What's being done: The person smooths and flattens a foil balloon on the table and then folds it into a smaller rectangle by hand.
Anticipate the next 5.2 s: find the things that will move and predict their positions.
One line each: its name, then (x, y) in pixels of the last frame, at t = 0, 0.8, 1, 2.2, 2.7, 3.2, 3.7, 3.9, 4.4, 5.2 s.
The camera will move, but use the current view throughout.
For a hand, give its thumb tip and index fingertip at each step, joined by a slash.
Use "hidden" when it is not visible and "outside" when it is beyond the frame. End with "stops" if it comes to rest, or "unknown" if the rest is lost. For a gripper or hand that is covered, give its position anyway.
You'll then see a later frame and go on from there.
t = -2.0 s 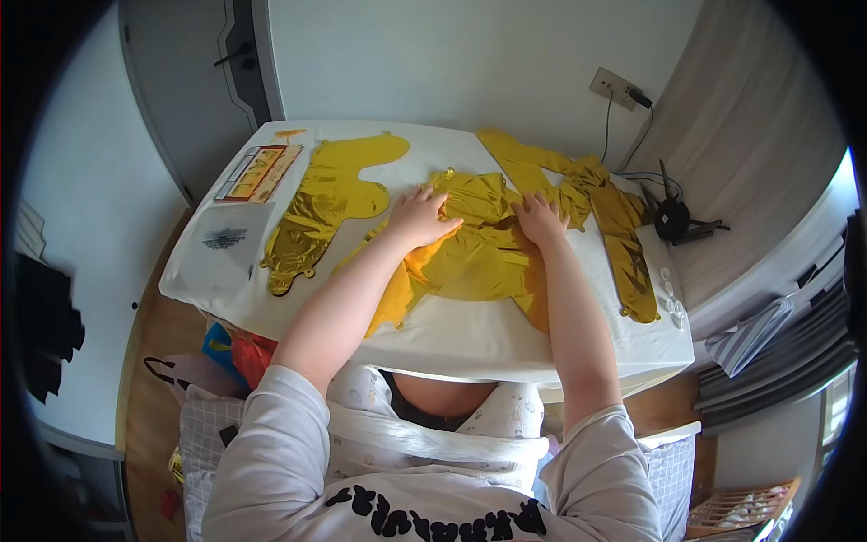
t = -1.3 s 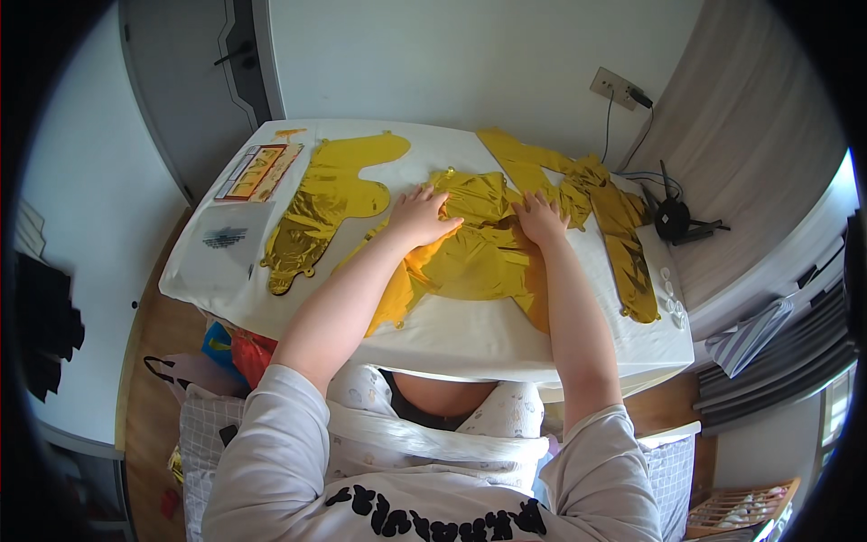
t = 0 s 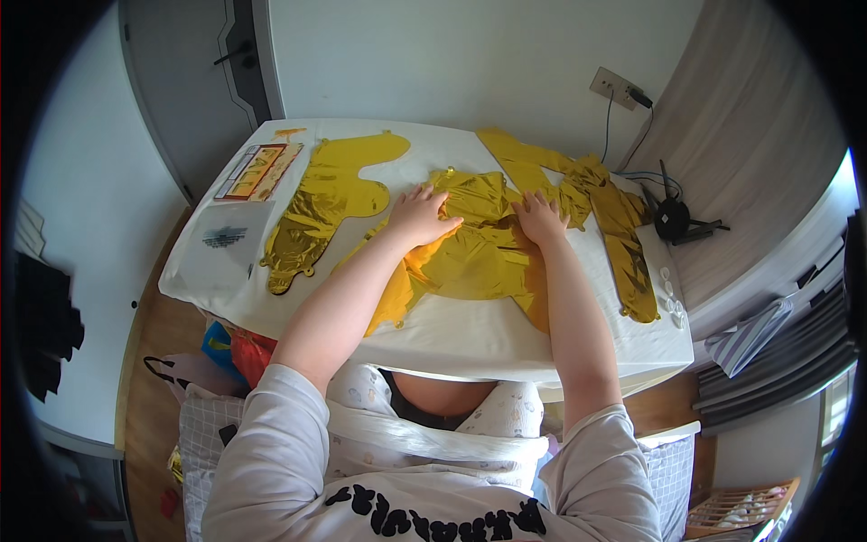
gold foil letter L balloon: hidden hidden hidden hidden (475, 208) (485, 202) (465, 209) (459, 223) (471, 241) (466, 240)

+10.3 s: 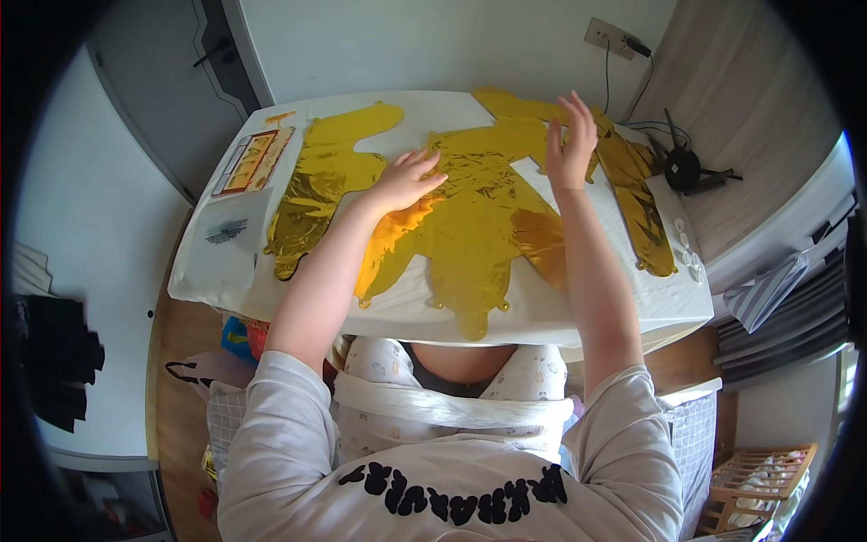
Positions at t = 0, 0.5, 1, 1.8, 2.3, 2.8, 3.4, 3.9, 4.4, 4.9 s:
gold foil letter L balloon: (630, 183) (630, 183) (630, 183) (629, 183) (632, 187) (629, 184) (627, 188) (646, 197) (725, 117) (670, 268)
right hand: (552, 120)/(559, 101) (682, 169)/(682, 161) (645, 269)/(648, 256) (655, 249)/(658, 243) (657, 255)/(652, 247) (646, 264)/(646, 255) (658, 247)/(656, 239) (688, 203)/(686, 198) (792, 144)/(793, 136) (698, 372)/(697, 363)

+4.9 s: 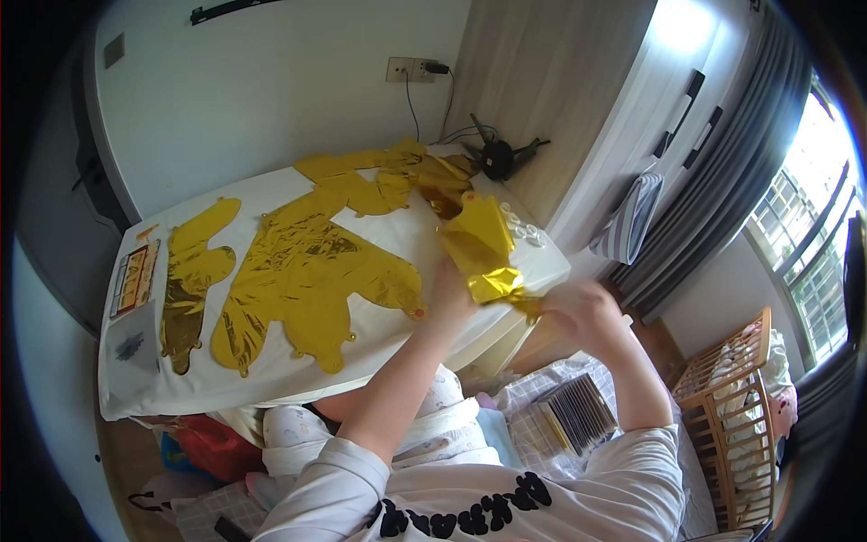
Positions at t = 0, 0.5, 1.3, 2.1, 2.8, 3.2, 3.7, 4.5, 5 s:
gold foil letter L balloon: (481, 247) (471, 363) (471, 450) (478, 475) (376, 242) (324, 269) (320, 270) (303, 263) (296, 262)
left hand: (485, 280)/(476, 253) (469, 279)/(460, 254) (459, 442)/(473, 428) (457, 486)/(479, 472) (360, 399)/(381, 391) (295, 334)/(304, 314) (306, 343)/(303, 328) (299, 344)/(297, 328) (298, 343)/(296, 331)
right hand: (551, 317)/(543, 310) (557, 426)/(554, 426) (527, 408)/(505, 397) (462, 404)/(441, 410) (381, 203)/(370, 186) (322, 206)/(322, 210) (319, 207)/(323, 209) (319, 313)/(304, 285) (319, 318)/(305, 287)

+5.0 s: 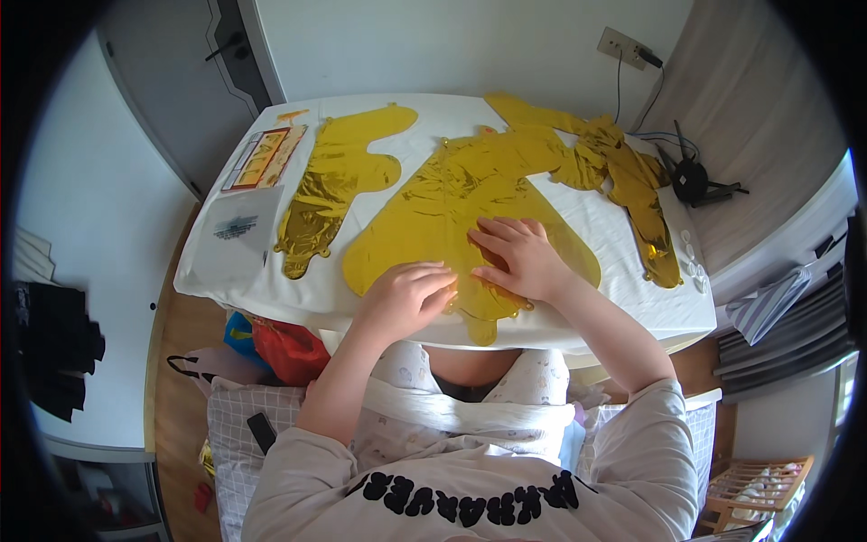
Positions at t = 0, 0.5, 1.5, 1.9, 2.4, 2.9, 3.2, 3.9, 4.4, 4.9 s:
left hand: (449, 292)/(451, 278) (449, 292)/(449, 279) (445, 288)/(442, 281) (445, 286)/(441, 281) (444, 278)/(443, 271) (456, 182)/(461, 164) (456, 189)/(459, 168) (453, 195)/(455, 176) stops
right hand: (480, 272)/(476, 232) (480, 274)/(474, 232) (478, 273)/(474, 229) (529, 202)/(515, 197) (563, 166)/(547, 165) (547, 152)/(556, 140) (539, 153)/(547, 143) (523, 156)/(526, 153) (542, 128)/(548, 136) (513, 121)/(519, 132)

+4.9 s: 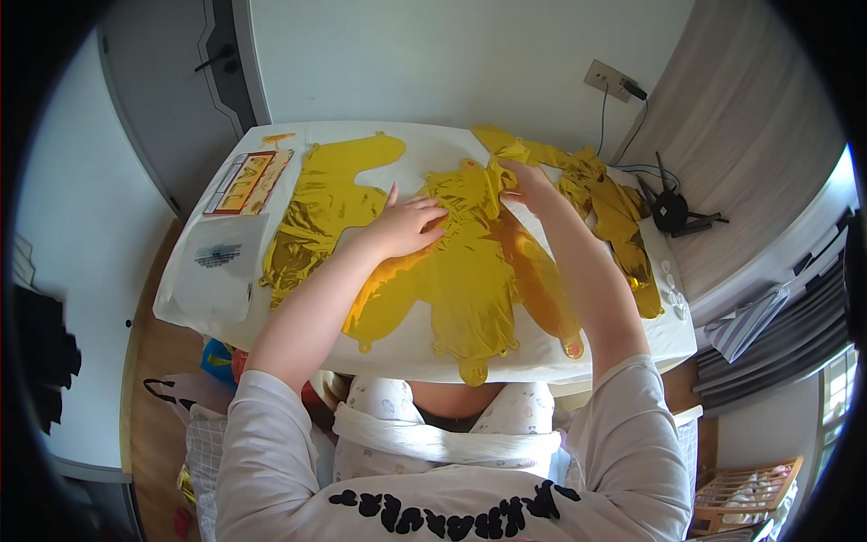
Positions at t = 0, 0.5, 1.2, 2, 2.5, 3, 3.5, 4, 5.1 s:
right hand: (500, 156)/(505, 166) (484, 166)/(483, 156) (474, 176)/(469, 160) (457, 171)/(463, 153) (446, 192)/(456, 168) (443, 189)/(457, 158) (492, 175)/(516, 158) (566, 303)/(569, 297) (499, 236)/(497, 221)

